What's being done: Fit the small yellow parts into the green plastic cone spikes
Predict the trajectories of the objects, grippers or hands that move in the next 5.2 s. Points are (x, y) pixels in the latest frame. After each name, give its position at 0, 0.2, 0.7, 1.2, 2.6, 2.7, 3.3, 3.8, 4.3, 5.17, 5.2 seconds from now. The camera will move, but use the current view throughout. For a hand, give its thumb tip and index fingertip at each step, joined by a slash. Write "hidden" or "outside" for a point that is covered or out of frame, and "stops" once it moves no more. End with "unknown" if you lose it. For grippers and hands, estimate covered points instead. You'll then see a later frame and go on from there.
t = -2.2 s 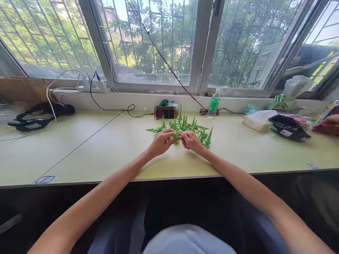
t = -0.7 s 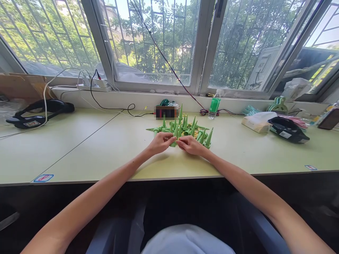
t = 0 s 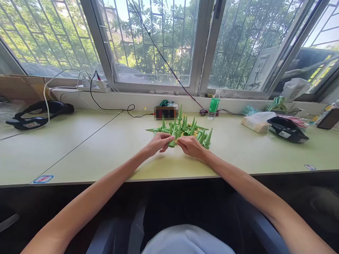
left hand: (176, 137)/(167, 144) (176, 136)/(169, 143) (178, 138)/(173, 143) (178, 138)/(177, 140) (178, 139)/(173, 141) (178, 139)/(174, 140) (177, 138)/(170, 143) (177, 138)/(174, 144) (177, 136)/(173, 144) (177, 138)/(173, 139) (177, 139)/(173, 140)
right hand: (176, 143)/(183, 147) (176, 141)/(183, 146) (176, 140)/(183, 148) (178, 138)/(183, 144) (176, 139)/(182, 146) (177, 138)/(182, 145) (174, 142)/(181, 149) (172, 142)/(184, 146) (171, 142)/(184, 146) (184, 131)/(184, 134) (184, 131)/(184, 134)

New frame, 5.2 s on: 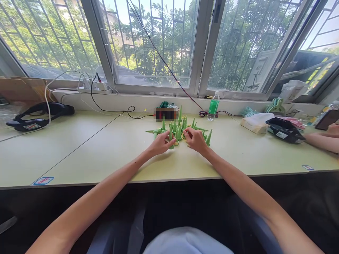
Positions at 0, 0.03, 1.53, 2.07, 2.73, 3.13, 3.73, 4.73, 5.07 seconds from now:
left hand: (177, 140)/(173, 141) (177, 140)/(173, 141) (171, 143)/(172, 146) (169, 139)/(168, 139) (177, 140)/(174, 141) (175, 138)/(174, 138) (176, 140)/(169, 146) (174, 133)/(167, 140) (175, 135)/(167, 140)
right hand: (184, 132)/(184, 136) (184, 132)/(184, 135) (177, 146)/(180, 149) (177, 146)/(181, 148) (177, 138)/(176, 141) (179, 136)/(180, 138) (179, 135)/(180, 134) (176, 139)/(178, 139) (176, 140)/(178, 140)

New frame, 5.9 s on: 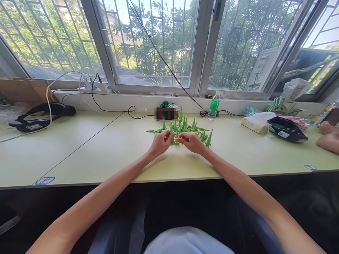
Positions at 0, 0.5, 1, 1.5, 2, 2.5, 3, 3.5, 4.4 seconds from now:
right hand: (176, 139)/(179, 142) (175, 140)/(179, 143) (175, 142)/(178, 142) (176, 141)/(179, 143) (176, 141)/(179, 144) (176, 142)/(183, 147) (175, 142)/(180, 146) (175, 143)/(179, 146) (176, 140)/(183, 149)

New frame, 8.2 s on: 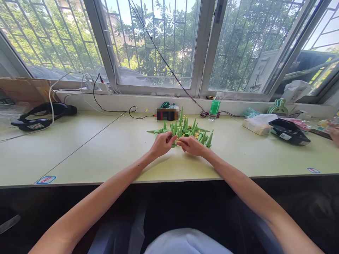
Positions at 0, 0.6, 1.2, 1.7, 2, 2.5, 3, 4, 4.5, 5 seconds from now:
right hand: (177, 143)/(183, 148) (177, 143)/(184, 149) (176, 141)/(184, 149) (176, 143)/(179, 140) (175, 147)/(178, 143) (175, 147)/(177, 144) (176, 142)/(178, 140) (178, 143)/(180, 146) (178, 144)/(178, 147) (177, 146)/(178, 149)

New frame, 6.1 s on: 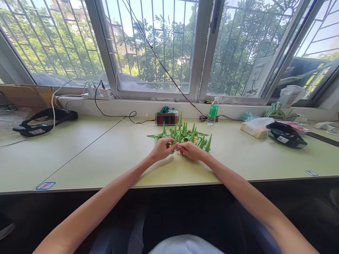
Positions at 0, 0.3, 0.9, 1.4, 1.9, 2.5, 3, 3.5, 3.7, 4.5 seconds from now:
green plastic cone spike: (174, 145) (174, 144) (174, 143) (176, 143) (179, 142) (194, 119) (205, 132) (204, 135) (204, 133) hidden
left hand: (179, 144)/(171, 149) (179, 143)/(170, 147) (177, 140)/(172, 147) (179, 142)/(175, 150) (174, 137)/(176, 142) (174, 137)/(174, 146) (176, 140)/(175, 148) (178, 143)/(174, 152) (178, 144)/(173, 152) (179, 146)/(173, 154)
right hand: (178, 147)/(181, 155) (176, 150)/(181, 155) (175, 149)/(175, 148) (176, 147)/(179, 148) (178, 146)/(183, 147) (194, 118)/(195, 120) (206, 125)/(207, 128) (204, 129)/(206, 132) (206, 122)/(209, 122) unknown

